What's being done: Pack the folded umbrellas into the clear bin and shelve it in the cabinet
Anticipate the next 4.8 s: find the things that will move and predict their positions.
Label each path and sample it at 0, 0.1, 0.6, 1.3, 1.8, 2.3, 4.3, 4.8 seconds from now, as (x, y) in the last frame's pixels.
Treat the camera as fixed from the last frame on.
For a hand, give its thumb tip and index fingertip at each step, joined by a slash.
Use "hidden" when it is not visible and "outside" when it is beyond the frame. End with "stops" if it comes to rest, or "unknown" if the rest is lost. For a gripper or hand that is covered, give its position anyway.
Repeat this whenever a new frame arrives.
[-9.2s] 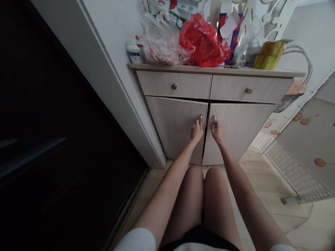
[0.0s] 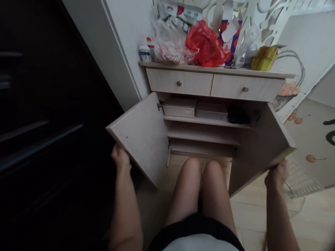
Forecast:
left-hinged light wood cabinet door: (142, 139) (151, 140) (180, 128) (181, 125) stops
right-hinged light wood cabinet door: (259, 148) (252, 144) (233, 130) (233, 123) (233, 123) (233, 123) hidden (233, 127)
left hand: (120, 143)/(124, 145) (134, 145)/(137, 145) (195, 128)/(196, 129) (203, 117)/(201, 117) (203, 115)/(201, 115) (204, 114)/(202, 115) (202, 116)/(203, 117) (191, 106)/(194, 118)
right hand: (284, 162)/(271, 156) (268, 156)/(260, 156) (218, 126)/(217, 128) (211, 115)/(211, 117) stops

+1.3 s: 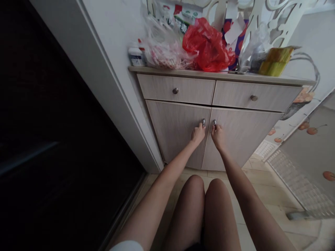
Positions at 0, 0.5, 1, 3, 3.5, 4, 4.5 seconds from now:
left hand: (205, 128)/(203, 127) (205, 125)/(203, 124) (206, 124)/(203, 124) (204, 127)/(204, 127) (190, 118)/(194, 131) (197, 118)/(200, 132) (200, 120)/(202, 128)

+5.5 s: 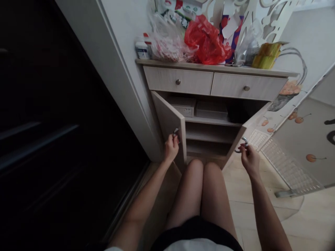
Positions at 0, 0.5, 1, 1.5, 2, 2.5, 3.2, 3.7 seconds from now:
left-hinged light wood cabinet door: (170, 131) (138, 137) (130, 133) stops
right-hinged light wood cabinet door: (245, 132) (260, 141) (275, 150) stops
clear plastic bin: (211, 110) (211, 110) (211, 110) (210, 110) (210, 127) (204, 156) stops
black patterned folded umbrella: (236, 112) (236, 112) (236, 112) (236, 112) (236, 112) (236, 112) (234, 111) (228, 116)
left hand: (175, 137)/(176, 140) (118, 143)/(117, 145) (164, 127)/(164, 123) (198, 112)/(200, 114) (190, 132)/(194, 133) (184, 166)/(187, 165) (186, 154)/(184, 149) (186, 153)/(183, 148)

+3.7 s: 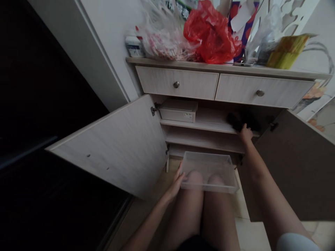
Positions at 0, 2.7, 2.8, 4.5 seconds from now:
black patterned folded umbrella: (236, 123) (206, 162) stops
navy folded umbrella: (248, 121) (211, 170) (208, 173) (208, 171)
dark printed folded umbrella: hidden (255, 124) (255, 124) (239, 129)
right hand: (238, 132)/(244, 126) (229, 174)/(223, 167) (227, 176)/(219, 169) (248, 138)/(250, 135)

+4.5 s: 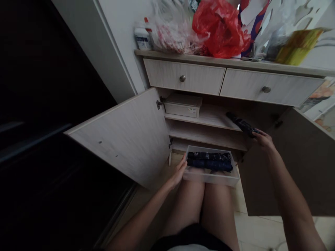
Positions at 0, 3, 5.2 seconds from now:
white cardboard box: (183, 105) (203, 112) (211, 119)
dark printed folded umbrella: (242, 125) (210, 172) hidden
left hand: (188, 160)/(186, 153) (185, 108)/(186, 114) (190, 117)/(188, 119)
right hand: (250, 134)/(252, 131) (231, 161)/(226, 161) unknown

